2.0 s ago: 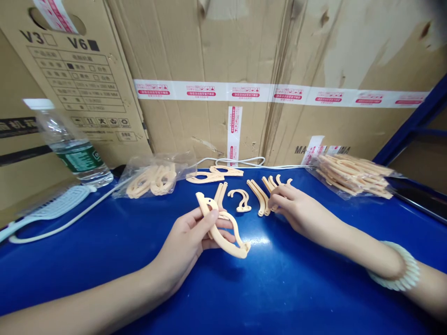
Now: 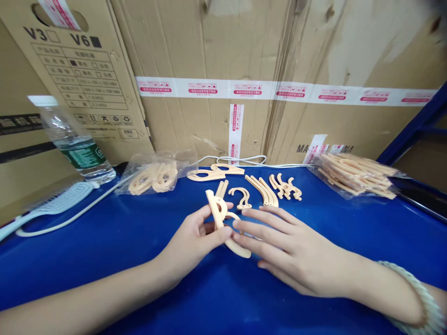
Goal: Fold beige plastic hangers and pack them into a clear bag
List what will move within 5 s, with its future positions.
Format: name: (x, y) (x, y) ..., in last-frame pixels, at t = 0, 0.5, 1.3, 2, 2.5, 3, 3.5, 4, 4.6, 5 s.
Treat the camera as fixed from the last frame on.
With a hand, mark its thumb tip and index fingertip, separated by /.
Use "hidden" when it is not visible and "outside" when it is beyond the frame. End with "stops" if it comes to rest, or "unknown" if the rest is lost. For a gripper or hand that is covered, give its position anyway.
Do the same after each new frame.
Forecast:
beige folding hanger body: (222, 231) (218, 229) (221, 221) (234, 244) (233, 245) (234, 244) (213, 230) (203, 228) (223, 242) (228, 239)
small beige hanger end piece: (221, 206) (228, 198) (279, 233) (293, 270) (275, 255) (272, 249) (290, 185) (294, 188) stops
beige hanger hook: (234, 218) (246, 246) (236, 262) hidden hidden (222, 283) (214, 259) (229, 224) (246, 222) (268, 215)
left hand: (237, 225)/(234, 207) (231, 215)/(234, 212) (229, 217)/(234, 224) (238, 246)/(234, 244) (241, 246)/(229, 250) (240, 248)/(226, 258) (229, 212)/(225, 227) (214, 193)/(213, 202) (230, 209)/(223, 212) (229, 219)/(223, 191)
right hand: (261, 259)/(234, 235) (265, 252)/(242, 239) (265, 220)/(256, 213) (256, 243)/(253, 260) (253, 254)/(274, 275) (258, 250)/(276, 273) (292, 190)/(287, 193) (300, 185)/(285, 187) (255, 272)/(237, 256) (259, 266)/(246, 252)

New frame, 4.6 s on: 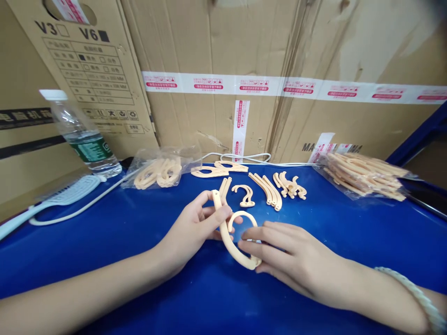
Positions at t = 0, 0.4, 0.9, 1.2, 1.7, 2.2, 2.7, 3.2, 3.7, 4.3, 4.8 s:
beige folding hanger body: (226, 236) (234, 232) (224, 237) (225, 238) (209, 198) (212, 208) stops
beige hanger hook: (249, 218) (272, 212) (280, 224) (277, 224) (277, 197) (268, 172) (249, 194) stops
beige folding hanger body: (210, 171) (210, 171) (210, 171) (210, 171) (210, 171) (210, 171) (210, 171) (210, 171) (210, 171) (214, 171) (227, 170)
left hand: (234, 204)/(226, 208) (232, 214)/(227, 187) (245, 253)/(242, 262) (242, 251)/(238, 268) (211, 205)/(218, 212) (205, 203)/(222, 205) (201, 200)/(212, 203) (200, 200)/(210, 204) (200, 198)/(210, 200) (217, 173)/(218, 166) (223, 181)/(225, 163)
right hand: (258, 267)/(240, 251) (262, 261)/(248, 248) (259, 275)/(251, 257) (255, 285)/(250, 268) (275, 208)/(266, 204) (264, 195)/(256, 192) (244, 202)/(237, 201) (264, 187)/(261, 192) (252, 167)/(250, 169) (247, 161)/(246, 163) (273, 180)/(267, 177)

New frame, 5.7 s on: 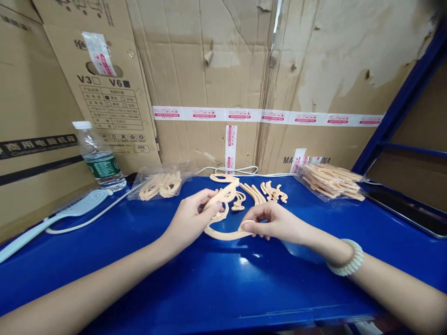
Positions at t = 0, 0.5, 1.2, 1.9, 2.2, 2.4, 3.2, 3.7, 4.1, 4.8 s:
beige folding hanger body: (218, 203) (210, 209) (215, 255) (216, 270) (217, 264) (212, 240) (214, 234) (214, 234) (215, 232) (216, 213)
small beige hanger end piece: hidden (268, 177) (265, 214) (278, 251) (288, 245) (289, 167) (285, 190) (280, 195) stops
beige hanger arm: (228, 235) (240, 226) hidden hidden hidden hidden (232, 223) (232, 215) (235, 214) (256, 219)
small beige hanger end piece: hidden hidden hidden hidden hidden hidden (220, 212) (217, 212) (219, 209) (210, 196)
beige hanger hook: hidden hidden hidden hidden hidden hidden hidden (226, 220) (228, 217) (233, 200)
left hand: (222, 204)/(224, 204) (224, 203)/(224, 209) (239, 230)/(239, 234) (236, 231)/(236, 247) (238, 229)/(236, 248) (236, 216)/(238, 225) (226, 206)/(234, 198) (215, 196)/(229, 201) (214, 196)/(234, 205) (224, 203)/(228, 219)
right hand: (240, 227)/(244, 232) (258, 199)/(264, 198) (242, 225)/(240, 228) (250, 237)/(242, 243) (257, 226)/(246, 232) (271, 185)/(267, 184) (278, 186)/(274, 182) (237, 251)/(232, 250) (236, 245)/(237, 246) (247, 219)/(246, 227)

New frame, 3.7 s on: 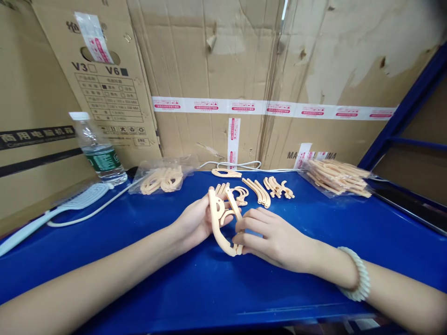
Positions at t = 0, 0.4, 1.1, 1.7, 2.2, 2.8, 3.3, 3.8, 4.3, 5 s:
beige folding hanger body: (217, 229) (218, 227) (219, 207) (214, 216) (223, 227) (224, 232) stops
beige hanger arm: (236, 210) (239, 209) (260, 214) (282, 196) (262, 183) (261, 191) stops
small beige hanger end piece: (221, 207) (222, 204) (213, 191) (207, 197) (220, 200) (223, 202) stops
beige hanger hook: (230, 215) (232, 212) (238, 195) (228, 204) (240, 211) (242, 213) stops
left hand: (218, 191)/(233, 195) (218, 191)/(238, 199) (228, 198)/(232, 214) (220, 201)/(220, 214) (229, 207)/(230, 228) (232, 209)/(231, 229) stops
right hand: (242, 247)/(236, 245) (240, 241)/(241, 241) (252, 215)/(251, 222) (256, 218)/(255, 228) (271, 195)/(257, 198) (257, 201)/(250, 200) (258, 206)/(252, 199) (258, 206)/(252, 195) (257, 207)/(250, 199) (272, 207)/(252, 202)

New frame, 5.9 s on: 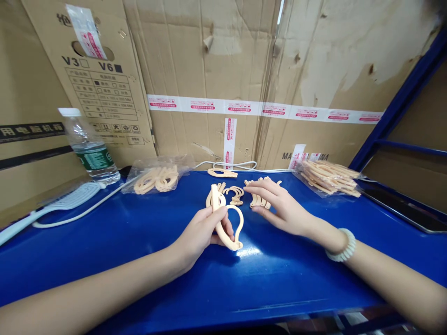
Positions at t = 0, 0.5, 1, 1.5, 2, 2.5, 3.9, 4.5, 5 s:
beige folding hanger body: (219, 229) (218, 210) (222, 209) (223, 208) (228, 223) (223, 224) (219, 232) (223, 216) (226, 206)
small beige hanger end piece: (221, 199) (227, 195) (238, 193) (260, 227) (266, 241) (255, 216) (280, 190) stops
beige hanger hook: (239, 212) (240, 225) (243, 232) (225, 240) (221, 251) (215, 265) (232, 213) (252, 205) (255, 209)
left hand: (231, 206)/(229, 226) (229, 205)/(224, 218) (231, 208)/(228, 222) (224, 211)/(232, 202) (230, 225)/(236, 219) (232, 220)/(230, 227) (224, 195)/(218, 204) (219, 193)/(210, 181) (238, 230)/(239, 231)
right hand: (253, 211)/(242, 195) (252, 222)/(236, 217) (250, 219)/(234, 205) (249, 206)/(242, 209) (241, 222)/(239, 238) (246, 217)/(248, 233) (240, 254)/(228, 235) (244, 235)/(241, 231) (245, 233)/(247, 234)

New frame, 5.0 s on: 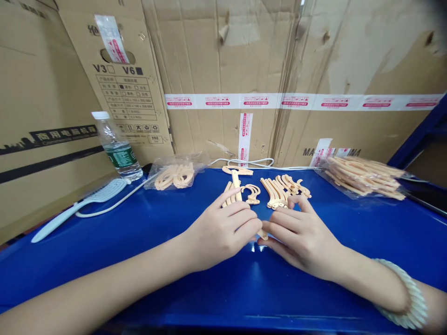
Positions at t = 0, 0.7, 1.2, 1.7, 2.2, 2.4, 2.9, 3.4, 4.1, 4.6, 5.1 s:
beige folding hanger body: (243, 205) (231, 221) (234, 217) (221, 192) (222, 197) (220, 197) (223, 193) (220, 177) stops
beige hanger hook: (275, 210) (274, 229) (272, 214) (277, 214) (279, 205) (279, 202) (252, 191) stops
left hand: (257, 232)/(258, 233) (260, 239)/(246, 241) (259, 240)/(245, 238) (242, 212)/(237, 219) (221, 203)/(222, 206) (217, 202)/(223, 208) (234, 214)/(236, 203) (237, 216)/(236, 206) (235, 199)/(239, 194) (232, 199)/(238, 192) (227, 197)/(236, 198)
right hand: (265, 235)/(266, 235) (258, 245)/(258, 238) (253, 251)/(259, 249) (262, 219)/(262, 224) (266, 207)/(264, 211) (267, 204)/(264, 206) (253, 200)/(251, 196) (263, 188)/(257, 184) (266, 198)/(259, 196) (288, 190)/(281, 185) (259, 205)/(246, 193)

